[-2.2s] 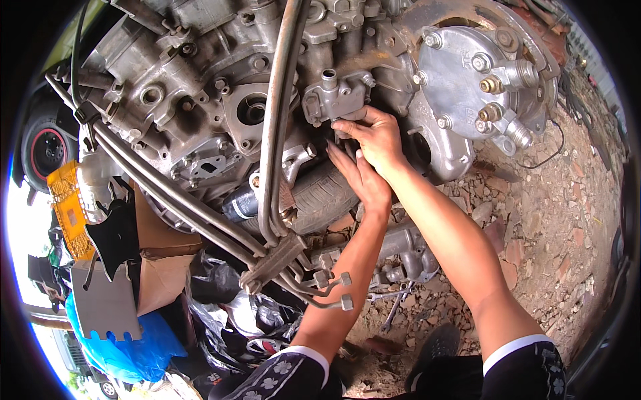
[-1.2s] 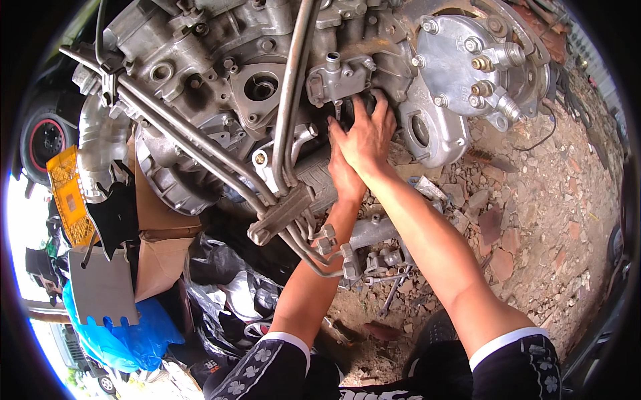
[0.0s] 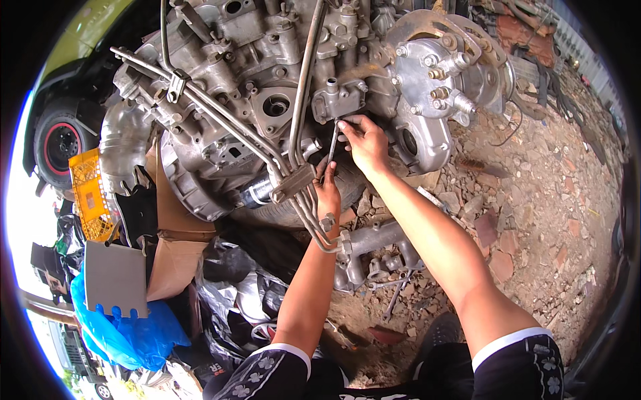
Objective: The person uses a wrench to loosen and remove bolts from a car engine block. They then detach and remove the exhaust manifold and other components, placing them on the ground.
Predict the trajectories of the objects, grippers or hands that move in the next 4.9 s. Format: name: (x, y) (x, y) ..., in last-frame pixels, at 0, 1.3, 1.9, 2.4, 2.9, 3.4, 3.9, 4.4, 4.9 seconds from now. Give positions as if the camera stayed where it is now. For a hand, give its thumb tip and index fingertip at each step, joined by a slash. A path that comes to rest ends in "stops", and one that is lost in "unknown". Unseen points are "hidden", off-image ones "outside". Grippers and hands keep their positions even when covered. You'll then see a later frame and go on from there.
small steel combination wrench: (333, 145) (330, 142) (336, 141) (342, 140) (347, 152) (332, 143) (327, 144) stops
left hand: (334, 161)/(328, 156) (326, 151)/(322, 152) (337, 150)/(336, 153) (353, 143)/(350, 146) (352, 159)/(351, 158) (327, 163)/(327, 165) (318, 158)/(311, 158) (321, 157)/(318, 156) (325, 153)/(321, 153)

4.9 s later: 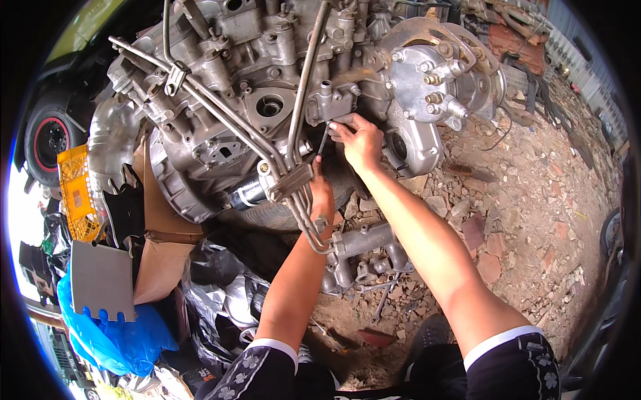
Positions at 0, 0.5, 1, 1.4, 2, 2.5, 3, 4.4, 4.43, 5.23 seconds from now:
small steel combination wrench: (322, 143) (330, 146) (340, 148) (337, 154) (319, 144) (322, 143) (338, 150) (358, 202) (356, 205) (326, 159)
left hand: (319, 157)/(315, 156) (330, 159)/(326, 156) (345, 156)/(342, 154) (333, 170)/(328, 169) (308, 163)/(309, 161) (309, 158)/(309, 155) (345, 162)/(352, 164) (310, 275)/(305, 251) (307, 272)/(302, 245) (300, 171)/(279, 125)
right hand: (335, 124)/(336, 123) (337, 126)/(339, 124) (336, 128)/(342, 123) (344, 135)/(343, 132) (335, 126)/(336, 123) (335, 127)/(335, 125) (332, 129)/(340, 125) (366, 187)/(352, 182) (362, 188)/(349, 183) (334, 139)/(322, 139)

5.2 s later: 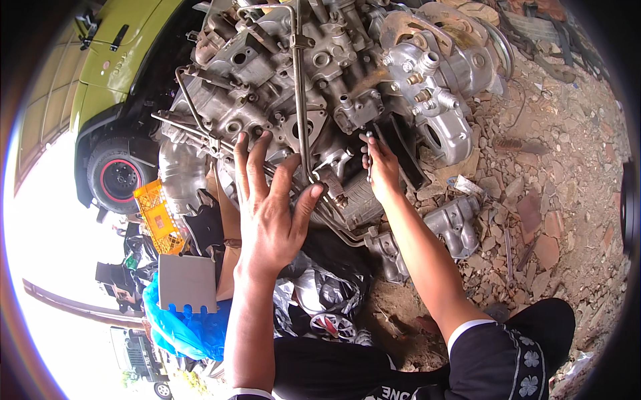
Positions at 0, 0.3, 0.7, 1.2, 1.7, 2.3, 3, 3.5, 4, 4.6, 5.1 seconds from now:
small steel combination wrench: (370, 158) (366, 151) (368, 150) (370, 140) (373, 139) (365, 146) (366, 143) (365, 146) (369, 149) (365, 145) (370, 142)
right hand: (372, 139)/(363, 140) (367, 133)/(361, 135) (369, 131)/(361, 136) (365, 132)/(365, 138) (368, 135)/(374, 149) (369, 135)/(361, 152) (361, 134)/(358, 150) (363, 135)/(369, 143) (374, 132)/(363, 144) (369, 127)/(358, 142) (369, 127)/(374, 145)

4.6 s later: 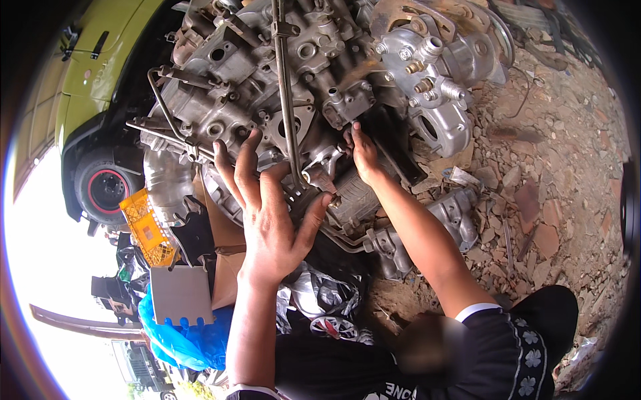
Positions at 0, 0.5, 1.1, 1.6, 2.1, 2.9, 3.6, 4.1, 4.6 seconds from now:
small steel combination wrench: (354, 142) (358, 138) (355, 144) (349, 142) (346, 146) (348, 145) (356, 138) (360, 139) (339, 148)
right hand: (356, 123)/(345, 139) (357, 123)/(363, 141) (361, 125)/(346, 138) (355, 125)/(339, 130) (353, 128)/(344, 124) (357, 127)/(348, 125) (356, 126)/(351, 134) (360, 127)/(352, 136) (351, 126)/(341, 125)

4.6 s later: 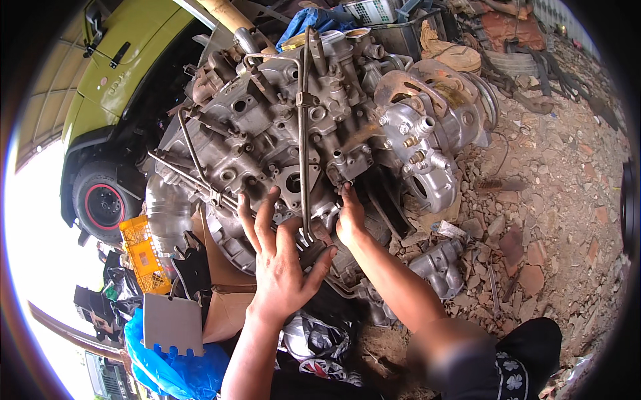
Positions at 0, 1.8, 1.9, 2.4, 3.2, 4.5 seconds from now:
small steel combination wrench: (340, 200) (354, 198) (354, 197) (349, 198) (359, 191) (380, 260)
right hand: (353, 180)/(343, 177) (363, 179)/(351, 188) (362, 180)/(350, 185) (360, 180)/(346, 179) (357, 182)/(357, 187) (372, 254)/(373, 245)

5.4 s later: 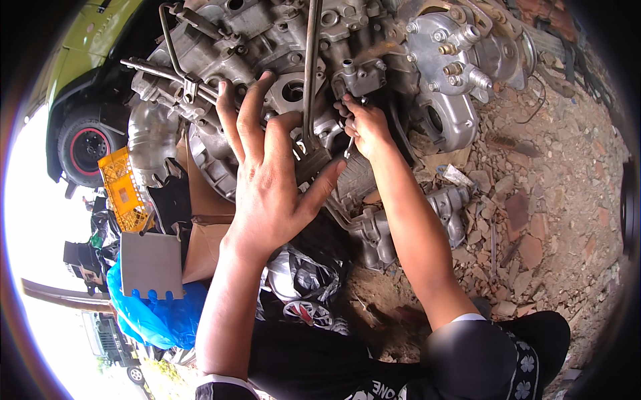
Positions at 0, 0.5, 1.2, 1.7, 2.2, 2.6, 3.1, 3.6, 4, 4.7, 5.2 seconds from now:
small steel combination wrench: (352, 142) (367, 141) (378, 89) (399, 206) (417, 188) (419, 272) outside hidden hidden hidden hidden
left hand: (333, 161)/(299, 115) (334, 160)/(299, 116) (334, 163)/(298, 117) (337, 159)/(308, 110) (329, 149)/(297, 119) (325, 152)/(289, 152) (350, 205)/(315, 161) outside/(232, 391) outside unknown
right hand: (346, 94)/(342, 100) (344, 101)/(349, 107) (356, 76)/(361, 64) (401, 173)/(394, 184) (454, 166)/(436, 156) (444, 259)/(439, 246) (462, 391)/(440, 385) unknown

